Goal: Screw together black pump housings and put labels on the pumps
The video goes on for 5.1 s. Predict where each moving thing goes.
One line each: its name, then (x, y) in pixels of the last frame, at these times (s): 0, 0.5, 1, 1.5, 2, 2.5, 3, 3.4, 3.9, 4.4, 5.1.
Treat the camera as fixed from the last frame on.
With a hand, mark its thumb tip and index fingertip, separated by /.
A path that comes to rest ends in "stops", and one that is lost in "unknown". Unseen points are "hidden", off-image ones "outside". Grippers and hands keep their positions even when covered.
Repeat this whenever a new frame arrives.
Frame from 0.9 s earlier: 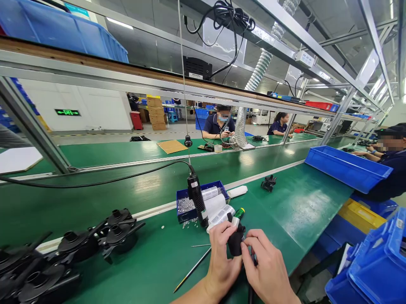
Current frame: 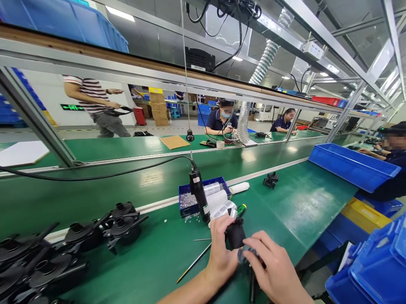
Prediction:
black pump with motor body: (236, 235) (238, 234) (243, 242) (244, 242) (245, 244) (244, 243) (243, 245) (241, 245) (238, 251) (231, 241) (231, 241)
black pump with motor body: (271, 180) (271, 180) (271, 180) (271, 180) (271, 180) (271, 180) (271, 180) (271, 180) (294, 192) (276, 203) (228, 191)
white rectangular label: (242, 254) (246, 250) (249, 245) (249, 246) (248, 248) (248, 246) (248, 247) (244, 246) (241, 253) (233, 240) (233, 240)
small white sticker: (233, 213) (232, 216) (236, 224) (237, 225) (237, 226) (239, 225) (246, 224) hidden hidden hidden (226, 209)
left hand: (190, 232)/(182, 216) (189, 233)/(182, 218) (189, 237)/(184, 222) (188, 237)/(183, 223) (191, 241)/(183, 225) (189, 239)/(186, 223) (190, 240)/(186, 219) (187, 244)/(191, 216) (189, 233)/(188, 213) (187, 212)/(169, 184) (180, 209)/(178, 196)
right hand: (197, 250)/(191, 244) (199, 233)/(203, 244) (196, 224)/(204, 236) (195, 227)/(202, 237) (196, 232)/(200, 212) (202, 221)/(199, 210) (200, 208)/(196, 210) (221, 185)/(233, 178) (212, 179)/(225, 173) unknown

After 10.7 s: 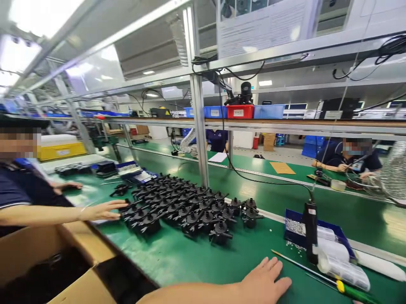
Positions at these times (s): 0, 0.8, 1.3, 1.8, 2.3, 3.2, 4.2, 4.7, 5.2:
black pump housing with spout: hidden (249, 289) outside outside outside outside (319, 294) stops
black corded electric screwdriver: (311, 231) (329, 249) (382, 251) outside outside (387, 267) (322, 250) (317, 248) (313, 249)
left hand: outside/(241, 278) (178, 262)/(185, 252) (236, 264)/(236, 260) (236, 243)/(238, 250) (239, 248)/(239, 256) (258, 301)/(249, 298) (258, 284)/(243, 279) (253, 290)/(240, 280) (249, 287)/(242, 279)

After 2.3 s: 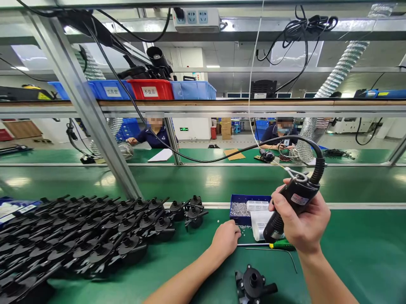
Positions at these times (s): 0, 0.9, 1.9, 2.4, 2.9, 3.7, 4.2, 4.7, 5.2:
black pump housing with spout: (253, 285) (246, 288) (228, 256) (227, 258) (228, 257) (226, 257) (228, 255) (231, 257) (238, 258)
black corded electric screwdriver: (289, 207) (264, 217) (231, 214) (227, 214) (223, 218) (228, 217) (227, 217) (229, 218) (235, 214)
left hand: (187, 229)/(188, 235) (196, 276)/(191, 275) (193, 262)/(186, 260) (192, 268)/(185, 261) (189, 267)/(186, 259) (186, 266)/(184, 262) (191, 267)/(185, 257) (187, 266)/(183, 259) unknown
right hand: (222, 190)/(231, 186) (206, 206)/(214, 202) (179, 207)/(187, 203) (177, 208)/(184, 203) (176, 221)/(175, 208) (177, 208)/(184, 204) (196, 207)/(183, 203) (176, 210)/(181, 204) (179, 203)/(184, 200)

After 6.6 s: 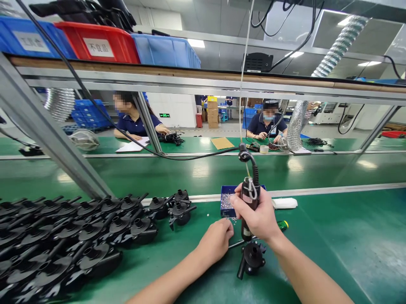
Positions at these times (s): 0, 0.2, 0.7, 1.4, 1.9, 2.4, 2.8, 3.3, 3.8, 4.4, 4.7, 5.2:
black pump housing with spout: (252, 257) (252, 257) (252, 257) (252, 258) (246, 259) (245, 260) (245, 260) (250, 268) (250, 268) (250, 268) (250, 268) (256, 280)
black corded electric screwdriver: (249, 208) (251, 210) (247, 212) (248, 214) (247, 214) (245, 219) (244, 218) (258, 211) (236, 216) (241, 213) (239, 218) (242, 225)
right hand: (180, 193)/(185, 192) (182, 195)/(187, 193) (176, 199)/(182, 196) (177, 199)/(183, 197) (180, 202)/(185, 198) (176, 219)/(180, 208) (175, 219)/(179, 208) (188, 200)/(193, 198) (166, 216)/(173, 211) (172, 205)/(179, 204) (166, 211)/(173, 207) (168, 217)/(178, 212)

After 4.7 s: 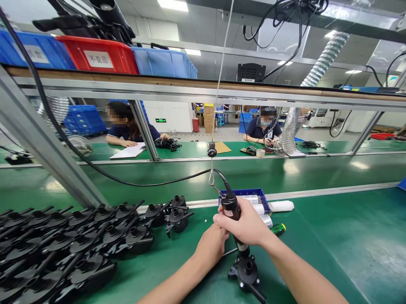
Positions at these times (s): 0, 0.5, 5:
black pump housing with spout: (246, 272) (252, 281) (259, 285)
black corded electric screwdriver: (235, 220) (237, 227) (269, 225)
left hand: (174, 232)/(182, 222) (186, 253)/(179, 254) (195, 265)/(185, 256)
right hand: (164, 216)/(171, 212) (166, 222)/(176, 217) (197, 199)/(201, 196)

